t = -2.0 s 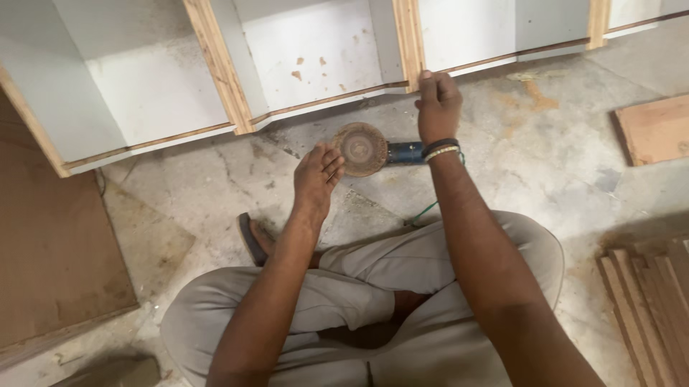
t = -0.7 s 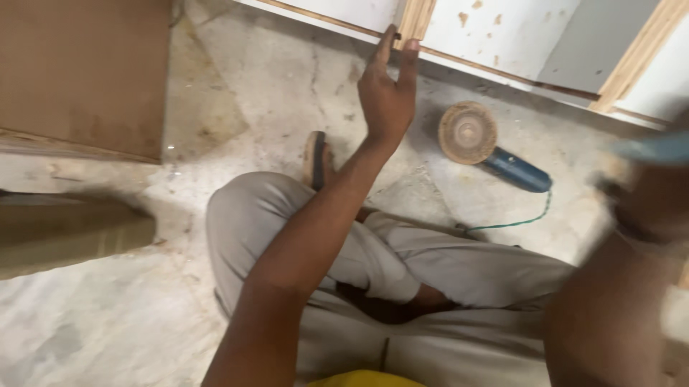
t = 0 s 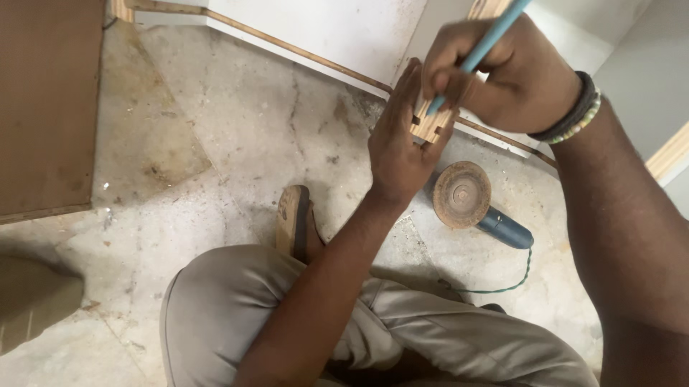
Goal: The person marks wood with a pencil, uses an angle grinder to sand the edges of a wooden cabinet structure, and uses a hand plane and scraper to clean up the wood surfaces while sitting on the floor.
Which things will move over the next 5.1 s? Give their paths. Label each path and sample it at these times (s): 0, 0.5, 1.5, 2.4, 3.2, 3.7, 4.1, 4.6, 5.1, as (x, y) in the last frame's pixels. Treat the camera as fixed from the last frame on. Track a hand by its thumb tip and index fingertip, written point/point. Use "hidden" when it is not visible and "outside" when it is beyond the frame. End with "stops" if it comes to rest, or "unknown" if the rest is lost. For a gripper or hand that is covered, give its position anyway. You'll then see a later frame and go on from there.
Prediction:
light blue marking pen: (483, 47) (510, 55) (490, 55) (480, 58) (478, 57) (477, 59) (475, 61) (475, 64) (482, 63)
right hand: (437, 79)/(436, 91) (445, 106)/(453, 95) (439, 109)/(453, 101) (436, 111)/(450, 101) (442, 116)/(455, 105) (442, 120)/(460, 109) (443, 122)/(457, 109) (437, 117)/(451, 106) (439, 111)/(447, 101)

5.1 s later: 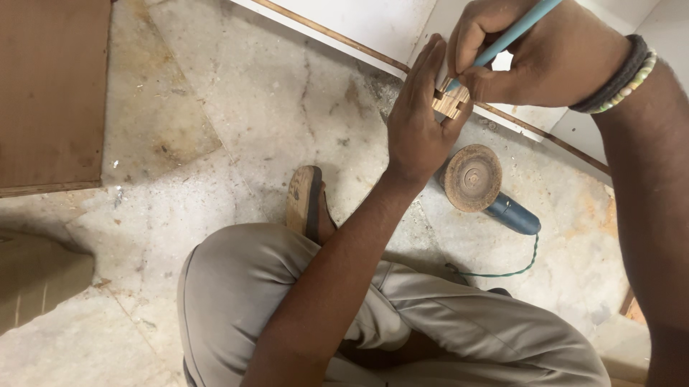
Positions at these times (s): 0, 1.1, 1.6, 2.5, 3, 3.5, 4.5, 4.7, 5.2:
light blue marking pen: (509, 37) (518, 39) (614, 114) (549, 190) (460, 173) (441, 165) stops
left hand: (473, 96)/(437, 46) (475, 98)/(441, 45) (475, 86)/(439, 37) (420, 74)/(404, 53) (440, 47)/(417, 77) (440, 96)/(426, 122) (451, 102)/(430, 130) (448, 101)/(429, 127) (444, 99)/(429, 123)
right hand: (458, 89)/(468, 79) (461, 104)/(482, 85) (538, 129)/(542, 132) (510, 185)/(515, 179) (464, 173)/(479, 126) (458, 170)/(467, 117) (449, 169)/(465, 116) stops

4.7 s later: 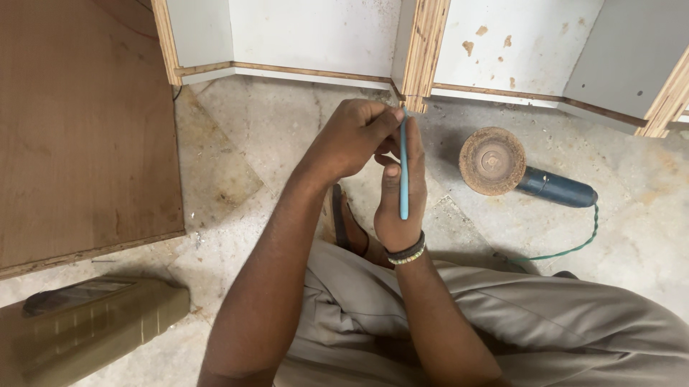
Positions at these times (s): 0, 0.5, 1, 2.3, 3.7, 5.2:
light blue marking pen: (405, 166) (404, 166) (406, 165) (409, 166) (411, 187) (408, 176)
left hand: (401, 111)/(400, 137) (400, 110)/(400, 133) (402, 109)/(402, 133) (405, 111)/(405, 132) (415, 133)/(411, 145) (388, 194)/(385, 173)
right hand: (394, 167)/(413, 117) (394, 166)/(412, 116) (394, 166)/(414, 116) (399, 167)/(418, 118) (403, 198)/(424, 145) (396, 172)/(398, 162)

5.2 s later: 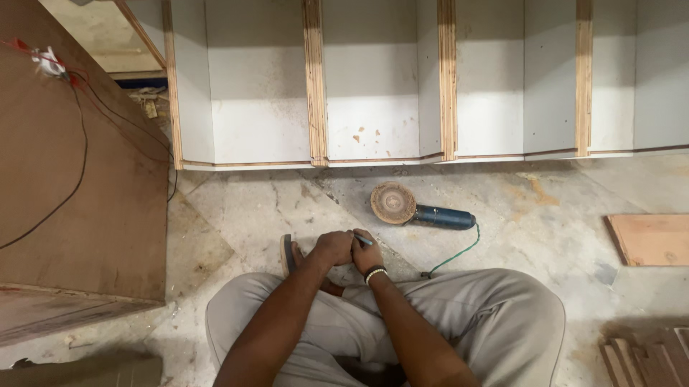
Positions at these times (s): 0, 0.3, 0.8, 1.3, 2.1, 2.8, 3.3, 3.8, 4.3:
left hand: (349, 253)/(346, 241) (352, 252)/(349, 242) (352, 254)/(350, 245) (349, 248)/(350, 243) (333, 178)/(304, 166) (345, 190)/(314, 150) (343, 184)/(299, 153) (344, 185)/(312, 157) (334, 180)/(305, 155)

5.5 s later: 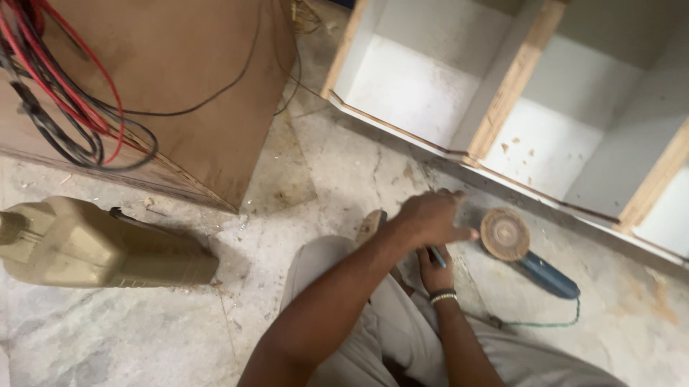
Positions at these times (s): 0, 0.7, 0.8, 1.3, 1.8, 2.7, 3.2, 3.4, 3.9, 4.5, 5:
light blue marking pen: (437, 256) (402, 162) (407, 146) hidden hidden outside hidden hidden hidden hidden hidden
left hand: (472, 240)/(460, 198) (464, 234)/(472, 216) (466, 242)/(466, 231) (461, 238)/(440, 195) (467, 197)/(424, 162) (503, 178)/(475, 120) outside outside outside (504, 110)/(503, 102) (457, 255)/(454, 243)
right hand: (421, 249)/(425, 244) (394, 157)/(396, 143) (398, 147)/(404, 128) (423, 239)/(407, 227) (398, 238)/(402, 220) (665, 215)/(645, 212) (688, 264)/outside outside outside outside (539, 274)/(530, 262)

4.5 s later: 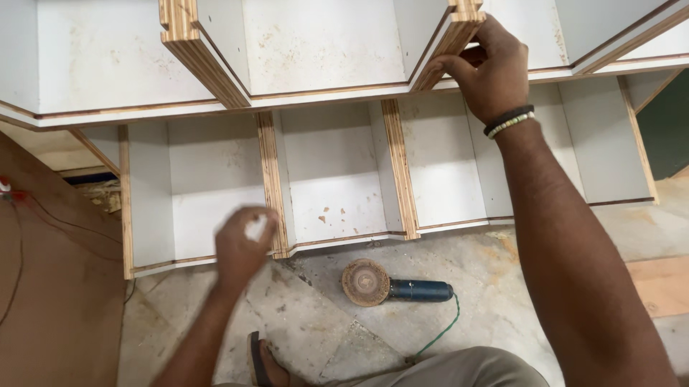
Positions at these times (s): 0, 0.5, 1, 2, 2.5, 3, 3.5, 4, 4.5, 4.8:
blue angle grinder with sanding disc: (395, 288) (395, 288) (388, 286) (435, 275) (471, 257) (615, 186) (458, 220) (420, 216) (431, 210) (450, 222)
left hand: (273, 218)/(270, 214) (347, 322)/(342, 312) (337, 332)/(332, 321) (430, 347)/(413, 304) (426, 314)/(451, 321) (415, 308)/(403, 270) (420, 264)/(407, 226) (406, 259)/(388, 235) (402, 262)/(391, 227) (408, 267)/(403, 235)
right hand: (437, 56)/(456, 33) (408, 297)/(403, 287) (389, 302)/(390, 279) (420, 290)/(421, 278) (491, 261)/(451, 239) (583, 190)/(669, 193) (433, 227)/(454, 215) (409, 233)/(405, 215) (436, 225)/(422, 206) (435, 236)/(430, 210)

